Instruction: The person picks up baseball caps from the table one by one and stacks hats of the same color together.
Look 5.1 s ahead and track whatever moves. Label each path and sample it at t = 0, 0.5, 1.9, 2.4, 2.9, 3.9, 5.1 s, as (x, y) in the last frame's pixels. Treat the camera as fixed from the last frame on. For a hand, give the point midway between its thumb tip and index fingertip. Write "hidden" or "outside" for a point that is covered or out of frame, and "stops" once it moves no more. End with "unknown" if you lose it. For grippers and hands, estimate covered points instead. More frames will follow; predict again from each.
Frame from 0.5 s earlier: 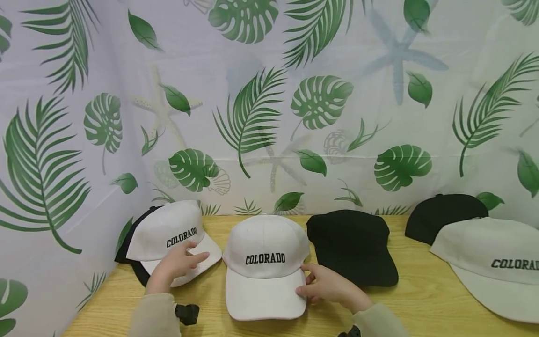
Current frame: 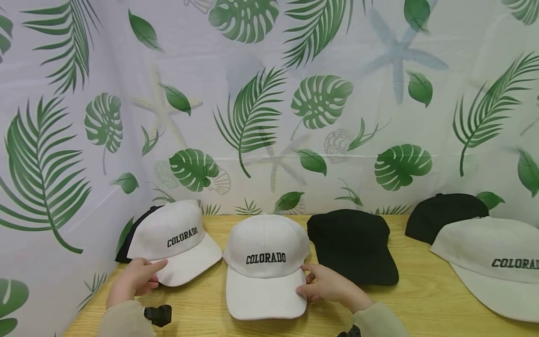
white COLORADO baseball cap: (174, 242) (175, 239) (237, 194) (266, 211) (267, 231) (268, 255) (266, 266)
left hand: (180, 258) (184, 258) (212, 214) (235, 222) (245, 240) (245, 260) (244, 268)
right hand: (304, 270) (305, 270) (308, 255) (320, 226) (309, 236) (306, 257) (302, 272)

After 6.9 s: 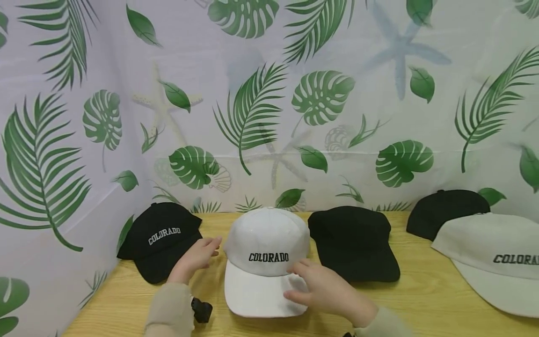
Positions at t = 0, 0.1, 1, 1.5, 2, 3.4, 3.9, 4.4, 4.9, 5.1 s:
left hand: (234, 233) (234, 225) (248, 215) (246, 215) (246, 218) (261, 288) (265, 285) (255, 280) (243, 257) (246, 259)
right hand: (292, 275) (289, 285) (284, 296) (286, 291) (287, 292) (298, 210) (293, 213) (301, 213) (313, 247) (307, 258)

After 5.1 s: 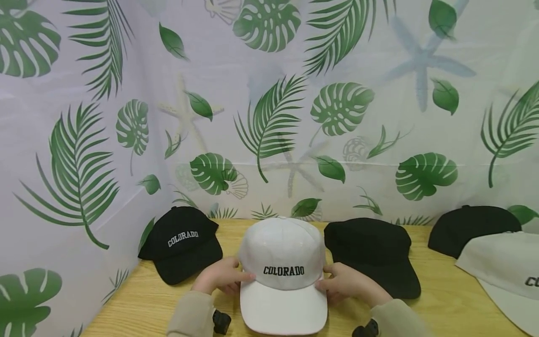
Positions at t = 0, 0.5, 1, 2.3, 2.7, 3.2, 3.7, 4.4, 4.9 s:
plain black baseball cap: (373, 254) (373, 254) (373, 254) (373, 254) (373, 254) (373, 254) (373, 254) (376, 252) (379, 263)
left hand: (261, 266) (259, 270) (258, 272) (248, 273) (250, 262) (288, 261) (329, 265) (344, 270) (363, 290)
right hand: (322, 268) (313, 275) (315, 278) (310, 274) (322, 262) (347, 260) (374, 273) (381, 281) (387, 299)

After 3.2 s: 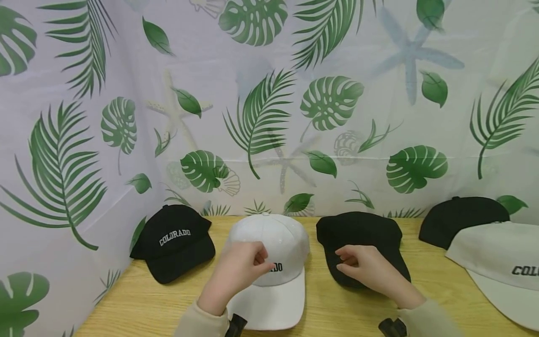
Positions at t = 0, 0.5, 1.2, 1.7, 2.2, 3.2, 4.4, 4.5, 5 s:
plain black baseball cap: (361, 242) (361, 242) (361, 247) (360, 259) (361, 265) (366, 282) stops
left hand: (278, 257) (318, 260) (334, 265) (352, 284) (367, 306) (379, 317) unknown
right hand: (338, 255) (364, 266) (372, 274) (377, 292) (371, 300) (379, 240) (379, 232) (380, 229) (373, 228)

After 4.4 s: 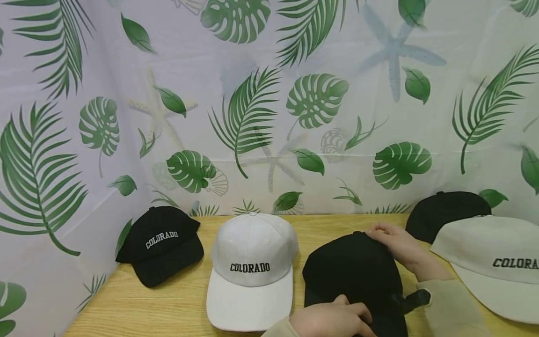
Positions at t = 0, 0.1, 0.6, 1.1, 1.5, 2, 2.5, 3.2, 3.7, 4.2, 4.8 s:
right hand: (365, 229) (366, 226) (360, 225) (360, 227) (353, 240) (352, 240) (357, 243) stops

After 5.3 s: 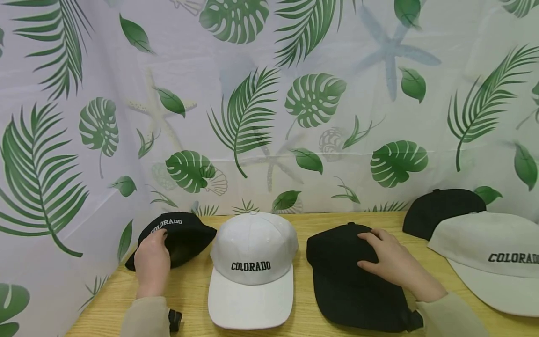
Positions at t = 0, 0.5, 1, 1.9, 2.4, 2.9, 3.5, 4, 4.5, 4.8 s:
black COLORADO baseball cap: (173, 237) (185, 203) (219, 185) (339, 199) (351, 220) (356, 235) (356, 247) (352, 238) (351, 215) (365, 212)
left hand: (182, 228) (180, 213) (203, 207) (306, 211) (346, 230) (364, 249) (374, 272) (355, 255) (344, 232) (337, 232)
right hand: (358, 242) (361, 238) (363, 229) (394, 208) (402, 207) (393, 213) (384, 222) (390, 229) (389, 212) (405, 210)

